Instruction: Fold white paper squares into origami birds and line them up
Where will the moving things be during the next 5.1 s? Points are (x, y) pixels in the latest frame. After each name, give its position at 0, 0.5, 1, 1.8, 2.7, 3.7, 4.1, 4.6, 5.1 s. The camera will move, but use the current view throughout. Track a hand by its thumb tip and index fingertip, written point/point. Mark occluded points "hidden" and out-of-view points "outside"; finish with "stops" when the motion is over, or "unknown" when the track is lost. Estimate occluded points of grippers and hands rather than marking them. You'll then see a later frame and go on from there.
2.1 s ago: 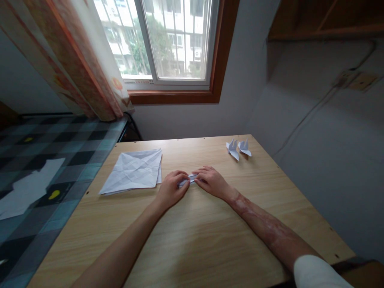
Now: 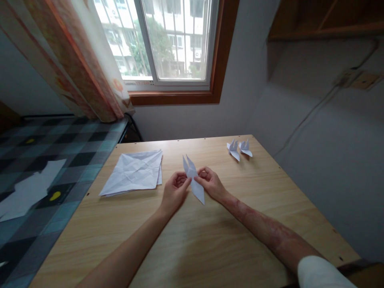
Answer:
white origami bird: (193, 178) (191, 181) (196, 180) (192, 178) (191, 170) (196, 176) stops
left hand: (192, 179)/(188, 177) (188, 176)/(187, 173) (194, 181)/(192, 178) (192, 180)/(191, 175) (191, 179)/(186, 175) (192, 182)/(195, 175) (192, 181)/(195, 176) (194, 182)/(194, 175) (195, 183)/(195, 182)
right hand: (194, 178)/(198, 175) (195, 185)/(191, 175) (194, 177)/(196, 177) (194, 179)/(193, 176) (195, 178)/(197, 172) (201, 173)/(203, 170) stops

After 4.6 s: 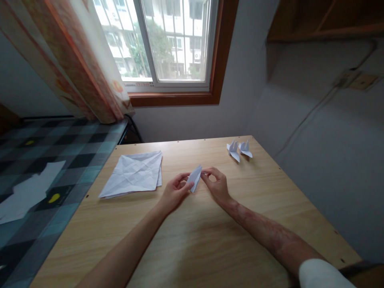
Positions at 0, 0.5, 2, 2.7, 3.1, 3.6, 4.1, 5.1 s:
left hand: (194, 184)/(194, 177) (195, 184)/(195, 183) (193, 183)/(192, 183) (197, 185)/(194, 181) (195, 183)/(192, 182) (191, 179)/(194, 181) (189, 179)/(188, 186) (194, 182)/(190, 187)
right hand: (200, 174)/(199, 174) (201, 173)/(198, 174) (197, 177)/(199, 178) (195, 181)/(200, 175) (194, 180)/(196, 181) (201, 175)/(201, 166) (199, 177)/(201, 174) (202, 174)/(202, 176)

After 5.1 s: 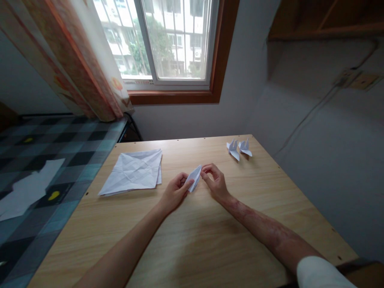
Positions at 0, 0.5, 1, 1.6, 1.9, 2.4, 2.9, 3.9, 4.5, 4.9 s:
white origami bird: (194, 178) (194, 178) (192, 175) (192, 176) (192, 176) (192, 176) (193, 175) (191, 170) (192, 172) (195, 174)
left hand: (194, 180)/(190, 185) (195, 182)/(192, 184) (189, 177)/(188, 185) (189, 177)/(187, 186) (190, 177)/(188, 186) (189, 177)/(189, 184) (190, 177)/(190, 182) (189, 176)/(192, 176) (190, 178)/(190, 180) (193, 181)/(194, 182)
right hand: (201, 173)/(202, 174) (202, 172)/(200, 169) (203, 173)/(201, 169) (198, 173)/(200, 173) (199, 172)/(200, 174) (198, 173)/(199, 169) (198, 173)/(199, 174) (193, 184)/(194, 184) (197, 179)/(200, 168) (194, 179)/(195, 174)

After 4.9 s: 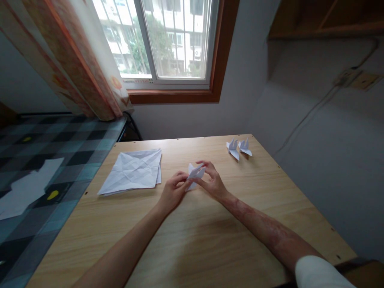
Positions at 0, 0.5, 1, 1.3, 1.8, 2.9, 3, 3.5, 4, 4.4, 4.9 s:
white origami bird: (194, 174) (194, 177) (194, 175) (191, 172) (195, 174) (222, 150) stops
left hand: (193, 181)/(194, 182) (191, 179)/(191, 180) (191, 178)/(190, 180) (187, 175)/(187, 176) (191, 178)/(191, 172) (191, 179)/(192, 178) (191, 179)/(192, 178) (191, 179)/(192, 178) (191, 180)/(192, 179) (166, 190)/(166, 169) (133, 181)/(138, 176)
right hand: (194, 178)/(194, 173) (194, 177)/(197, 182) (192, 179)/(195, 183) (191, 181)/(194, 177) (195, 174)/(190, 173) (227, 149)/(224, 150) (228, 150)/(225, 150) (227, 149)/(226, 146) (203, 184)/(197, 173) stops

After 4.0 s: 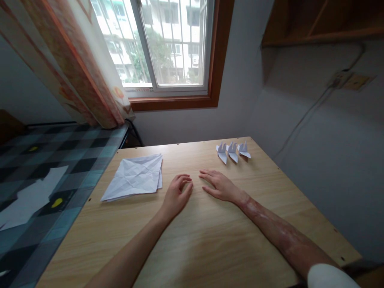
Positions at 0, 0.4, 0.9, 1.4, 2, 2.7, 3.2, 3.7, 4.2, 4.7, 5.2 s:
creased white paper square: (136, 175) (136, 175) (139, 169) (190, 178) (193, 178) (193, 180) (194, 182) (193, 180) (197, 179) (199, 182) (192, 183)
left hand: (192, 184)/(192, 183) (167, 195)/(168, 174) (136, 186)/(140, 182) (195, 199)/(199, 197) (178, 186)/(177, 187) (190, 193)/(190, 180) (190, 195)/(188, 181) (187, 189)/(186, 181) (182, 182)/(181, 184) (195, 200)/(201, 187) (190, 191)/(195, 187)
right hand: (204, 188)/(197, 177) (204, 188)/(198, 178) (205, 187)/(198, 176) (205, 194)/(196, 183) (209, 178)/(207, 176) (206, 184)/(202, 170) (203, 190)/(202, 174) (204, 192)/(200, 176) (211, 171)/(210, 172) (210, 175)/(206, 176) (204, 190)/(194, 181)

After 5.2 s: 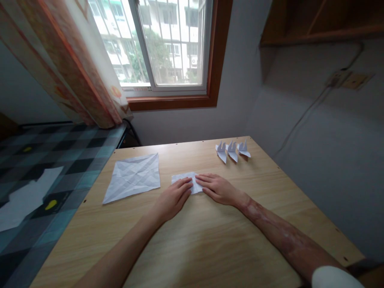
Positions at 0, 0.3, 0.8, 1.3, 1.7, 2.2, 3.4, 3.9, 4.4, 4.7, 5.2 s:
creased white paper square: (191, 183) (189, 183) (190, 182) (195, 179) (195, 178) (197, 175) (200, 183) (193, 185) (193, 184) (193, 182) (194, 181)
left hand: (189, 192)/(195, 187) (185, 187)/(181, 174) (187, 197)/(197, 194) (194, 199)/(192, 186) (191, 195)/(191, 184) (189, 191)/(190, 178) (187, 190)/(195, 187) (187, 190)/(194, 182) (191, 193)/(194, 185) (189, 191)/(192, 188) (188, 187)/(189, 186)
right hand: (204, 190)/(193, 181) (204, 190)/(193, 183) (206, 189)/(195, 185) (207, 194)/(197, 192) (205, 185)/(200, 181) (205, 185)/(199, 182) (206, 180)/(204, 176) (202, 195)/(191, 184) (199, 198)/(192, 179) (201, 189)/(193, 181) (200, 189)/(195, 182)

